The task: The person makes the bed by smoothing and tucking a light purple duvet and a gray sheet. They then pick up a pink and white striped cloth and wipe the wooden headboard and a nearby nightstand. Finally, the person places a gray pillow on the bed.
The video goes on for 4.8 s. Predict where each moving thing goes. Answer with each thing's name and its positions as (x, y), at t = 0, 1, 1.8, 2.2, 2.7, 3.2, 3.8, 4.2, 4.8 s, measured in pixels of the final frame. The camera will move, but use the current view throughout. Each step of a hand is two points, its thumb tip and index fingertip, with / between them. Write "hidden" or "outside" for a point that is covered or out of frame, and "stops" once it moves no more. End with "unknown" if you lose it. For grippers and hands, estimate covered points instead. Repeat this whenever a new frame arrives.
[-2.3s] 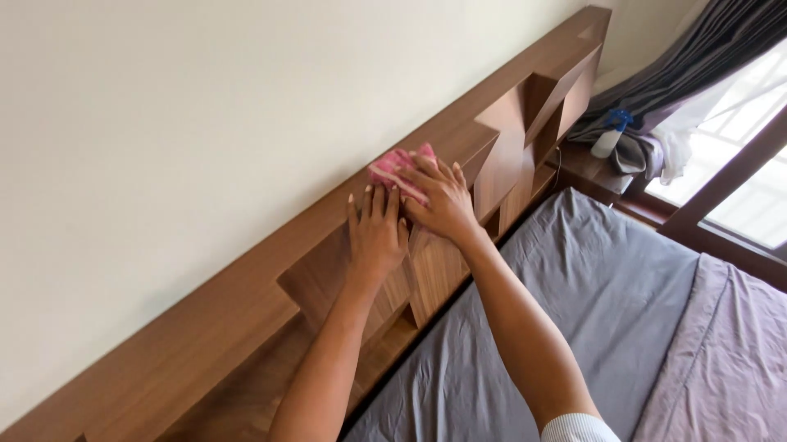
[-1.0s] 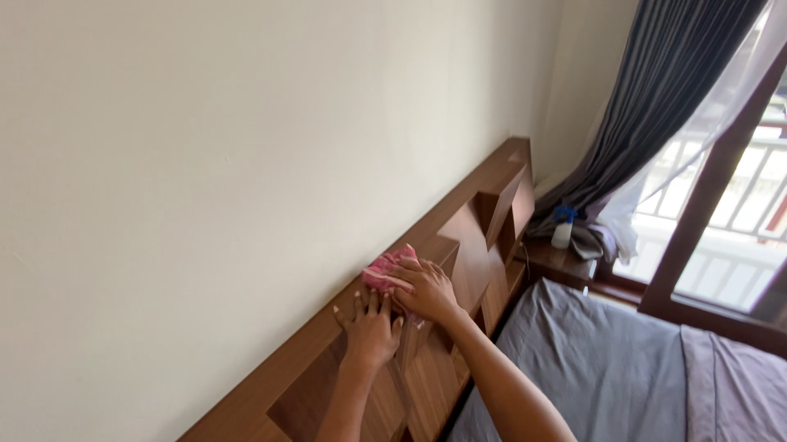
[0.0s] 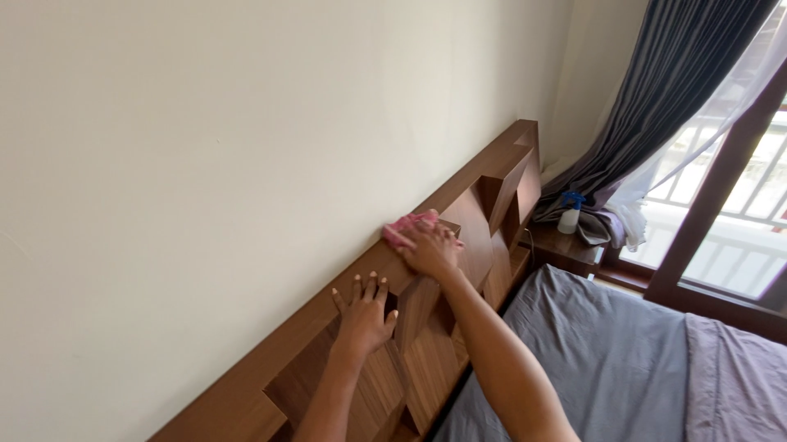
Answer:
pink and white striped cloth: (411, 230) (402, 242) (419, 219) (411, 214) (395, 224) (375, 251) (403, 233) (341, 277) (267, 325)
left hand: (396, 315)/(383, 281) (396, 312)/(385, 277) (393, 311)/(383, 272) (396, 313)/(384, 272) (399, 313)/(387, 273) (400, 315)/(387, 271) (376, 336)/(360, 298) (339, 365)/(317, 330) outside/(201, 418)
right hand: (397, 245)/(401, 230) (395, 253)/(393, 245) (406, 241)/(407, 223) (400, 235)/(399, 227) (395, 243)/(399, 223) (386, 253)/(383, 241) (389, 253)/(390, 233) (345, 287)/(340, 275) (264, 359)/(250, 345)

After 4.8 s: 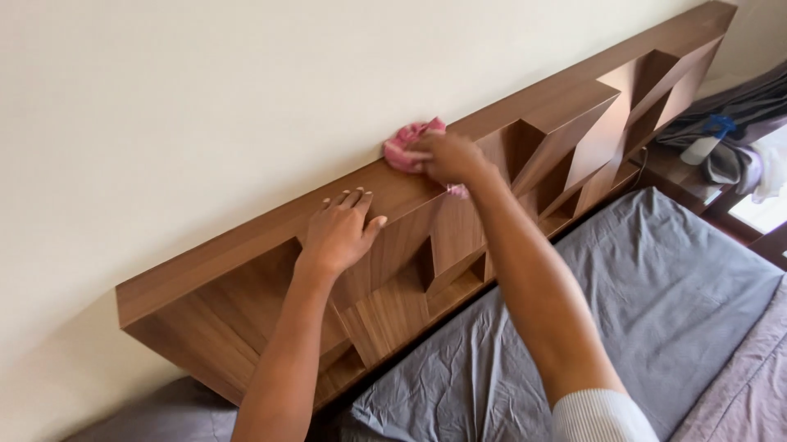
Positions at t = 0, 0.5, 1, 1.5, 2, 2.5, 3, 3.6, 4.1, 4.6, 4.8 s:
pink and white striped cloth: (414, 145) (285, 221) (250, 237) (242, 236) (210, 249) (148, 340) (250, 293) (203, 293) (181, 336) (278, 396) (229, 414)
left hand: (380, 219)/(363, 196) (247, 268)/(235, 241) (176, 302)/(179, 283) (162, 312)/(173, 294) (151, 315)/(160, 300) (70, 400)/(73, 379) (161, 430)/(161, 398) (141, 384)/(117, 344) (151, 390)/(157, 368) outside outside
right hand: (409, 171)/(395, 159) (303, 227)/(301, 211) (261, 250)/(256, 232) (234, 263)/(232, 237) (217, 274)/(202, 250) (182, 371)/(136, 367) (261, 320)/(253, 283) (225, 325)/(205, 295) (223, 358)/(185, 332) (290, 397)/(276, 370) (252, 421)/(236, 386)

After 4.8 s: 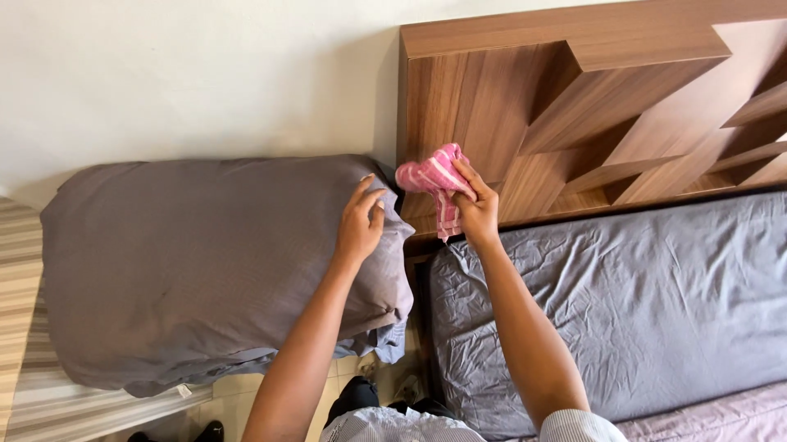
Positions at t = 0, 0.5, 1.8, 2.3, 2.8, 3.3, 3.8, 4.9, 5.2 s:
pink and white striped cloth: (438, 182) (354, 193) (258, 244) (215, 238) (177, 231) (143, 227) (186, 239) (448, 28) (449, 64)
left hand: (379, 203)/(383, 190) (328, 197)/(315, 165) (234, 240)/(229, 232) (205, 250)/(179, 219) (159, 231)/(155, 205) (120, 229)/(120, 209) (158, 246)/(173, 220) (418, 89)/(411, 23) (333, 126)/(325, 97)
right hand: (452, 196)/(454, 162) (366, 189)/(370, 161) (273, 242)/(282, 205) (225, 243)/(228, 198) (238, 266)/(251, 213) (150, 282)/(166, 212) (185, 254)/(189, 222) (470, 83)/(473, 21) (411, 187)/(429, 166)

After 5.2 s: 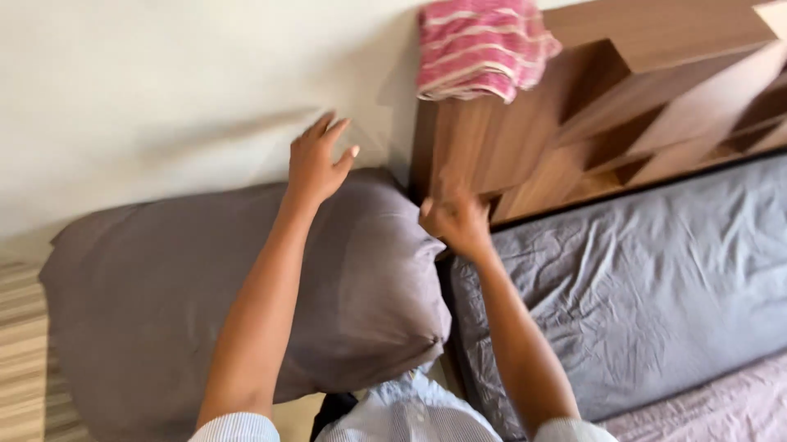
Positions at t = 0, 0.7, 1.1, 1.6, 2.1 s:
gray pillow: (240, 301) (259, 297) (243, 299) (256, 304) (266, 295)
left hand: (352, 147)/(341, 116) (129, 268)/(113, 248) (123, 261)/(108, 246) (76, 260)/(76, 271) (103, 228)/(101, 246)
right hand: (439, 202)/(456, 177) (396, 280)/(420, 253) (386, 257)/(417, 230) (431, 286)/(454, 267) (417, 231)/(440, 221)

